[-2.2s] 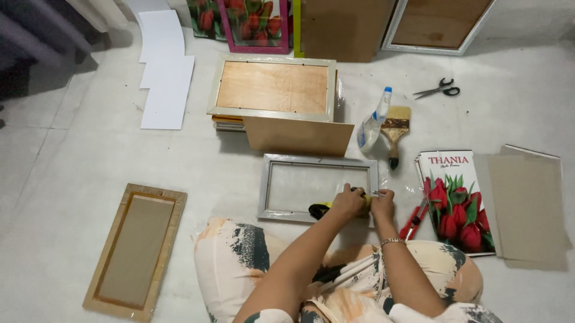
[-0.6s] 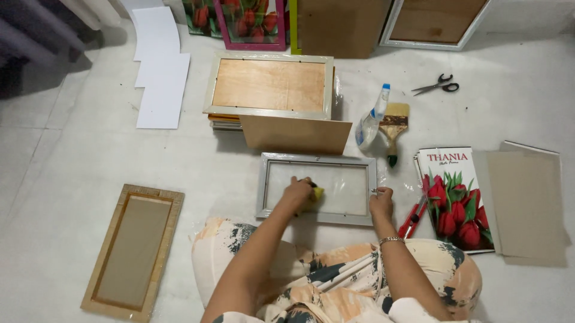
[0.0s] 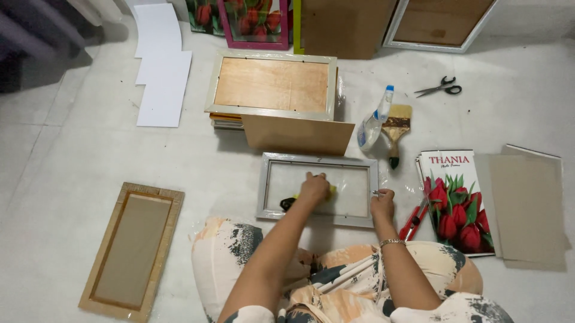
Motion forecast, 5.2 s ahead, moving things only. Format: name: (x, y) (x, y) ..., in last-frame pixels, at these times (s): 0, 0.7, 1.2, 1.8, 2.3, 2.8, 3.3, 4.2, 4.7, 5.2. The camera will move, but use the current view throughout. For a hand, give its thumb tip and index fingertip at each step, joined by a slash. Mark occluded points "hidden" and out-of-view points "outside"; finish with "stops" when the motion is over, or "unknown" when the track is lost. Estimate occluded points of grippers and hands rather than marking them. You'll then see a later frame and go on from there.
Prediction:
yellow and black cleaning cloth: (313, 194) (279, 189) (330, 192) (282, 187) (343, 193) (284, 179) (344, 185) (288, 176) (355, 183) (286, 181)
left hand: (327, 194)/(322, 189) (281, 191)/(283, 187) (335, 194)/(334, 189) (285, 187)/(284, 183) (351, 189)/(355, 188) (284, 176)/(289, 174) (347, 184)/(351, 180) (294, 172)/(301, 169) (360, 187)/(366, 182) (283, 179)/(292, 173)

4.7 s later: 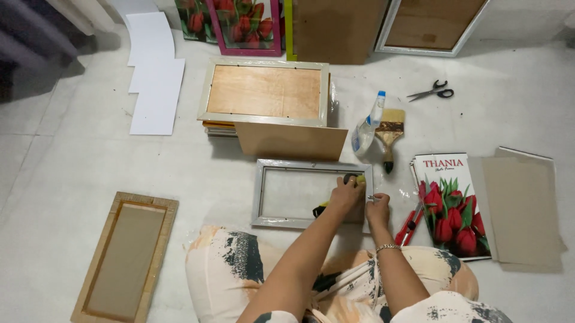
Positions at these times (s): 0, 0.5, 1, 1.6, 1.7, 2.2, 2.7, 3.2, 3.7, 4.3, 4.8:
yellow and black cleaning cloth: (349, 189) (279, 189) (325, 191) (278, 194) (264, 196) (336, 203) (296, 203) (292, 201) (326, 207) (290, 203) (342, 210)
left hand: (354, 193)/(360, 188) (276, 187)/(285, 181) (327, 192)/(331, 192) (287, 189)/(290, 188) (273, 188)/(277, 186) (345, 199)/(347, 199) (294, 203)/(302, 201) (294, 200)/(302, 197) (327, 208)/(336, 205) (289, 199)/(298, 199) (340, 208)/(348, 204)

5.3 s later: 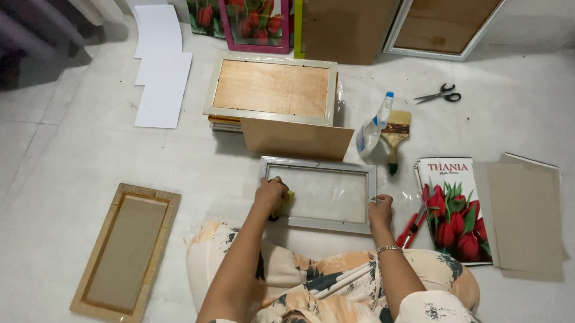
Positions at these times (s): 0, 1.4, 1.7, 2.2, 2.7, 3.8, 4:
yellow and black cleaning cloth: (281, 199) (320, 194) (344, 203) (279, 188) (347, 202) (340, 186) (351, 191)
left hand: (279, 197)/(288, 195) (321, 196)/(328, 190) (345, 205)/(353, 199) (276, 184)/(284, 178) (348, 203)/(354, 200) (340, 188)/(347, 181) (351, 195)/(358, 189)

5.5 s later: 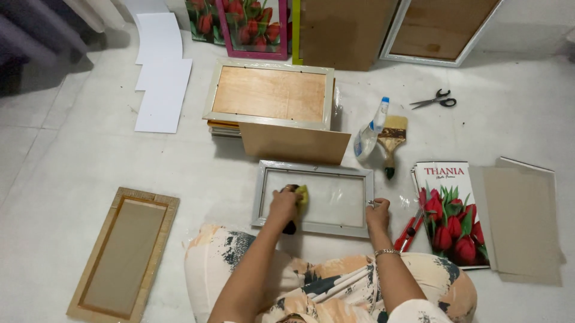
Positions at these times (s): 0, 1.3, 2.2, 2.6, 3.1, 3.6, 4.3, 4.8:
yellow and black cleaning cloth: (296, 201) (273, 202) (320, 211) (272, 208) (325, 209) (339, 215) (305, 205) (323, 204)
left hand: (293, 205)/(303, 200) (268, 203)/(277, 200) (327, 209)/(326, 207) (276, 205)/(277, 201) (339, 208)/(334, 204) (340, 215)/(342, 212) (315, 201)/(312, 201) (326, 204)/(333, 203)

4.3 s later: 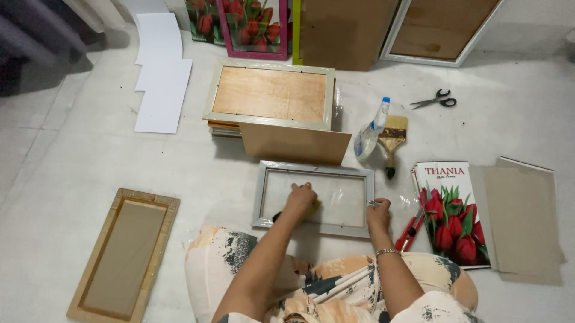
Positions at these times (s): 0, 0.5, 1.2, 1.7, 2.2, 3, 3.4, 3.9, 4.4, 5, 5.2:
yellow and black cleaning cloth: (304, 206) (322, 206) (336, 204) (298, 201) (307, 194) (280, 194) (278, 188) (288, 184) (335, 190) (335, 197) (306, 194)
left hand: (314, 202)/(311, 202) (325, 206)/(332, 204) (339, 205)/(345, 202) (300, 198)/(306, 198) (311, 194)/(316, 189) (275, 192)/(284, 181) (275, 188)/(276, 174) (291, 185)/(288, 175) (343, 190)/(341, 182) (338, 200)/(344, 198) (307, 196)/(314, 193)

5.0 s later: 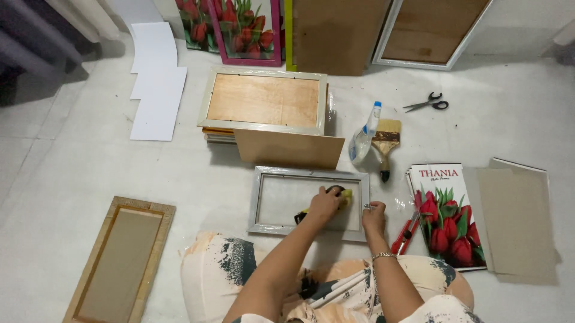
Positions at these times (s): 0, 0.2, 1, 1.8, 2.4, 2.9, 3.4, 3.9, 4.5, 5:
yellow and black cleaning cloth: (332, 201) (302, 198) (345, 208) (276, 205) (343, 217) (276, 210) (312, 210) (329, 214) (284, 210) (343, 219)
left hand: (335, 203)/(341, 201) (304, 200)/(310, 197) (349, 210)/(353, 208) (275, 216)/(282, 204) (348, 218)/(353, 218) (274, 211)/(281, 209) (318, 213)/(323, 212) (333, 216)/(336, 214) (283, 207)/(293, 207) (345, 219)/(349, 218)

